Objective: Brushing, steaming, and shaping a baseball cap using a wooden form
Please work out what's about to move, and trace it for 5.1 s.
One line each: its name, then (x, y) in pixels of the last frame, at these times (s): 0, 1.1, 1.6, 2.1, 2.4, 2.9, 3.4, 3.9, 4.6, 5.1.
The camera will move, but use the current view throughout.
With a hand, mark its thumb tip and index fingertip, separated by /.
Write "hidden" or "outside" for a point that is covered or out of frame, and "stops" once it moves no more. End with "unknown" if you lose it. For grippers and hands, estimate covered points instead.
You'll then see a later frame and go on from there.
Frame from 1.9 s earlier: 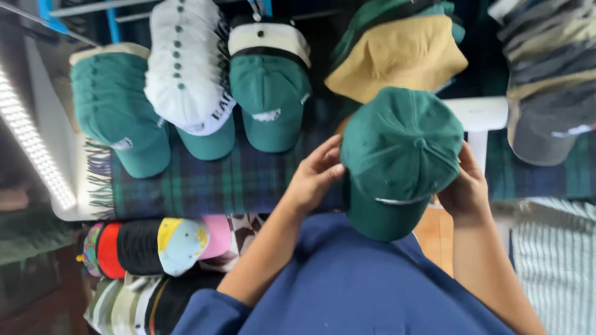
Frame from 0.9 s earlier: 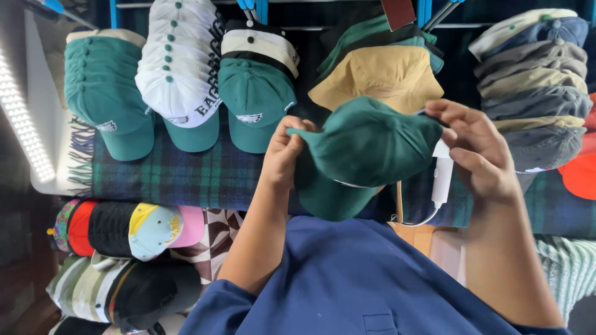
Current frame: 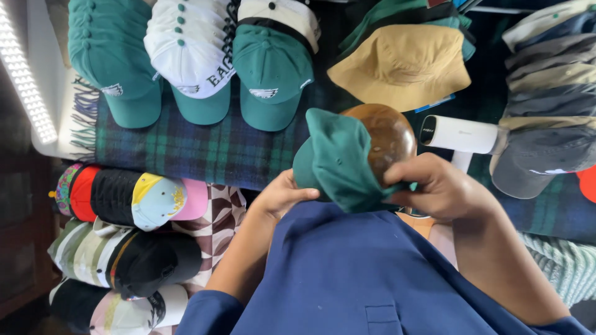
green baseball cap: (340, 163) (292, 177) (309, 186) (316, 202) (333, 194) (344, 175) (347, 188) (361, 220) (352, 190) (362, 181)
left hand: (318, 196)/(322, 177) (269, 172)/(273, 150) (276, 181)/(285, 157) (285, 186)/(295, 165) (294, 182)/(301, 160) (310, 174)/(309, 156) (311, 188)/(319, 180) (320, 225)/(323, 221) (329, 195)/(324, 193) (331, 179)/(327, 176)
right hand: (388, 199)/(383, 192) (315, 193)/(305, 172) (327, 162)/(313, 137) (340, 174)/(312, 168) (365, 161)/(353, 170) (355, 156)/(340, 120) (434, 165)/(430, 143) (412, 217)/(403, 202) (403, 191)/(409, 176) (409, 174)/(416, 160)

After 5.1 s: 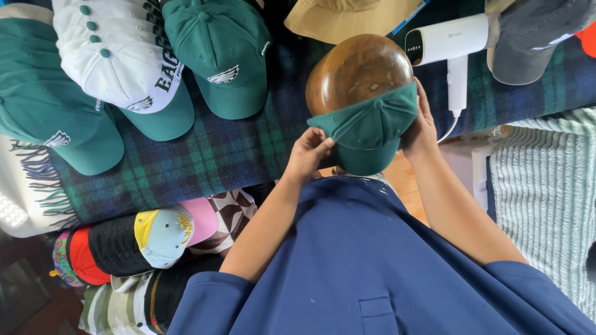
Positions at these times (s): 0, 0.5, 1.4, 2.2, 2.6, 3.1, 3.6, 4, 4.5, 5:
green baseball cap: (367, 128) (364, 132) (363, 128) (375, 123) (370, 117) (368, 121) (370, 121) (373, 113) stops
left hand: (333, 139)/(328, 138) (312, 121)/(314, 116) (308, 112)/(305, 115) (360, 108)/(309, 97) (324, 108)/(308, 89) (315, 99)/(311, 76) (310, 73)/(322, 53) (307, 66)/(322, 49) (306, 67)/(320, 51) (308, 62)/(321, 48)
right hand: (415, 101)/(416, 83) (406, 100)/(407, 90) (402, 87)/(399, 83) (413, 85)/(408, 81) (414, 73)/(405, 75) (407, 68)/(409, 66) (405, 57)/(396, 50) (409, 35)/(382, 35) (405, 38)/(380, 36) (407, 44)/(384, 41)

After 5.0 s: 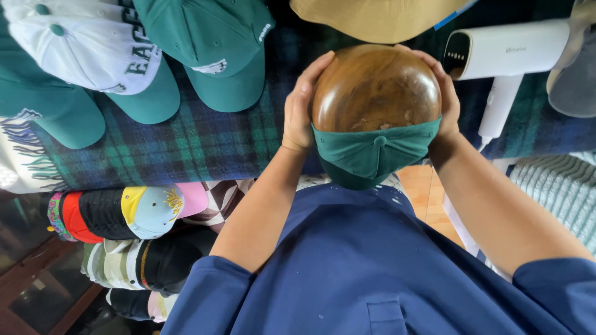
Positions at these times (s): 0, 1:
left hand: (305, 83)/(328, 58) (381, 144)/(308, 122)
right hand: (440, 73)/(412, 58) (464, 110)/(456, 100)

